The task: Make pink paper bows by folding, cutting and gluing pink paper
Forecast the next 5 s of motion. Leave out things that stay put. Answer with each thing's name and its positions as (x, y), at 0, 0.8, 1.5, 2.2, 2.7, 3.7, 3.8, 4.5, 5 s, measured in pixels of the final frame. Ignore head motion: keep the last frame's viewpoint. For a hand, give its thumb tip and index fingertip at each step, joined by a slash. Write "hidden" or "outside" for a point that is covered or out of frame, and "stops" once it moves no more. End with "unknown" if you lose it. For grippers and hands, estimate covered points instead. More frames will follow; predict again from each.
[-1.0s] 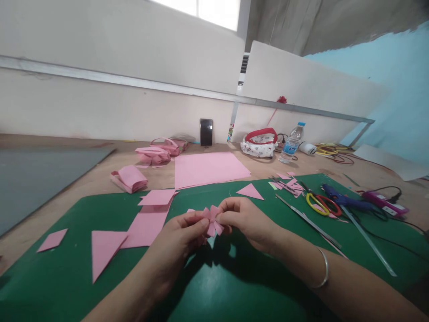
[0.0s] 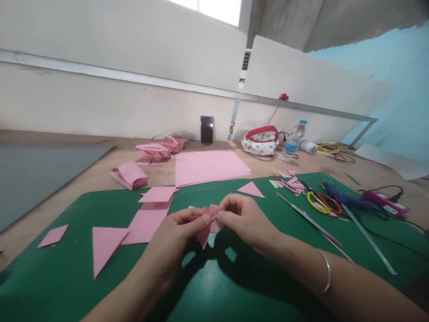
folded pink paper bow: (210, 221) (210, 220) (217, 224) (211, 223) (213, 209) (210, 214) (210, 214) (210, 215) (213, 218)
left hand: (216, 215)/(213, 223) (220, 218)/(215, 235) (222, 221)/(214, 227) (219, 222)/(204, 213) (222, 216)/(219, 219) (217, 213)/(214, 216) (218, 213)/(213, 216) (219, 215)/(214, 218) (221, 217)/(215, 218)
right hand: (221, 219)/(221, 219) (221, 221)/(219, 221) (221, 226)/(223, 224) (217, 226)/(220, 224) (217, 213)/(221, 216) (218, 214)/(213, 195) (219, 215)/(213, 196) (219, 215)/(214, 202) (219, 218)/(215, 201)

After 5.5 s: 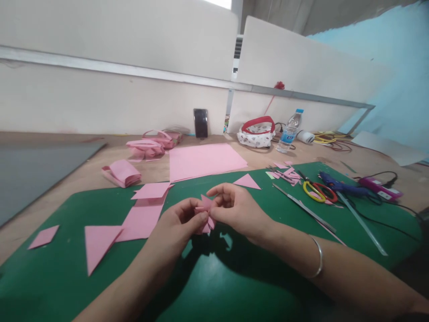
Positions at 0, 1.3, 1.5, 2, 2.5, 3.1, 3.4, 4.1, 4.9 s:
folded pink paper bow: (206, 213) (207, 215) (207, 214) (203, 210) (206, 215) (210, 221) (210, 221) (204, 231) (206, 232)
pink-handled thread snips: (283, 176) (283, 176) (283, 176) (283, 176) (283, 176) (283, 176) (278, 169) (221, 203) (212, 215)
left hand: (214, 212)/(209, 214) (214, 217)/(211, 217) (214, 217)/(209, 214) (213, 211)/(200, 203) unknown
right hand: (212, 213)/(207, 197) (212, 217)/(208, 209) (211, 215)/(207, 210) (219, 203)/(211, 200) (324, 177)/(319, 183) (304, 188)/(304, 182) (279, 177)/(279, 172) (235, 206)/(226, 190) (229, 216)/(221, 206)

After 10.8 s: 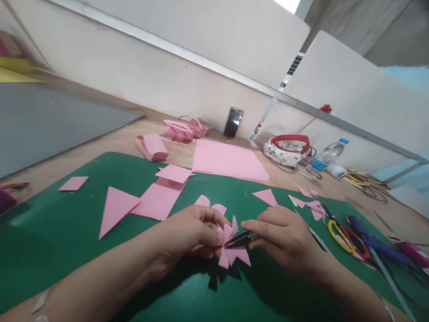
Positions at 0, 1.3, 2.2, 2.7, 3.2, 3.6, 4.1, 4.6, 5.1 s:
folded pink paper bow: (228, 244) (228, 244) (234, 233) (236, 235) (236, 234) (237, 233) (240, 237) stops
pink-handled thread snips: (245, 238) (246, 240) (252, 231) (254, 232) (255, 232) (257, 229) (257, 223) (260, 220) (260, 219)
left hand: (227, 242)/(228, 229) (234, 239)/(229, 228) (243, 228)/(241, 223) (246, 231)/(239, 233) (245, 229)/(239, 223) (247, 225)/(243, 219) (246, 233)/(247, 227) (250, 234)/(250, 226) (245, 229)/(245, 222)
right hand: (250, 242)/(244, 229) (249, 242)/(244, 233) (238, 238)/(238, 245) (236, 238)/(240, 247) (234, 237)/(240, 247) (236, 228)/(243, 241) (238, 234)/(243, 243) (246, 242)/(252, 251) (241, 243)/(243, 249)

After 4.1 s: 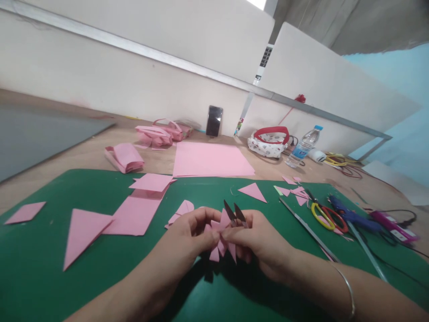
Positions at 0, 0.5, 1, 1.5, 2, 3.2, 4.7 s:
folded pink paper bow: (222, 238) (224, 240) (224, 238) (224, 234) (224, 233) (223, 240) (228, 266)
pink-handled thread snips: (238, 221) (241, 217) (240, 216) (241, 219) (239, 218) (238, 221) (240, 232)
left hand: (227, 233)/(229, 226) (230, 233)/(231, 225) (226, 229)/(226, 222) (226, 225)/(226, 219) (228, 222)/(224, 216) (229, 232)/(222, 234) (226, 253)/(221, 273)
right hand: (220, 236)/(225, 244) (228, 242)/(234, 250) (223, 244)/(225, 250) (221, 228)/(221, 239) (219, 234)/(222, 234) (219, 236)/(226, 238) (232, 261)/(232, 256)

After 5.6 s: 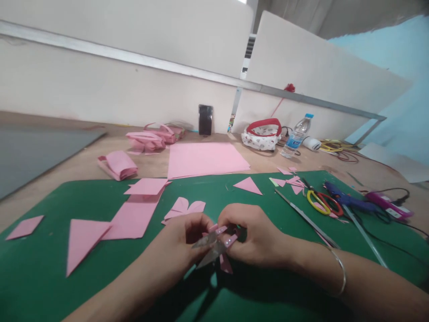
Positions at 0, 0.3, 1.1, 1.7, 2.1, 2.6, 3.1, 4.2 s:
folded pink paper bow: (221, 252) (216, 253) (215, 234) (213, 233) (215, 236) (214, 233) (216, 234) (219, 250)
pink-handled thread snips: (220, 241) (218, 237) (270, 185) (271, 192) stops
blue hot glue gun: (345, 199) (345, 199) (345, 199) (346, 197) (356, 173) (274, 237) (275, 237) (283, 262)
left hand: (229, 242)/(216, 242) (227, 243)/(216, 238) (221, 234)/(213, 230) (219, 234)/(212, 225) (220, 235)/(213, 227) (219, 235)/(209, 224) (219, 238)/(210, 224) (219, 249)/(217, 224)
right hand: (222, 239)/(222, 239) (221, 239)/(222, 240) (272, 194)/(265, 188) (344, 194)/(343, 187) (347, 185)/(338, 182) (287, 271)/(263, 261) (288, 273)/(267, 263) (284, 296)/(267, 271)

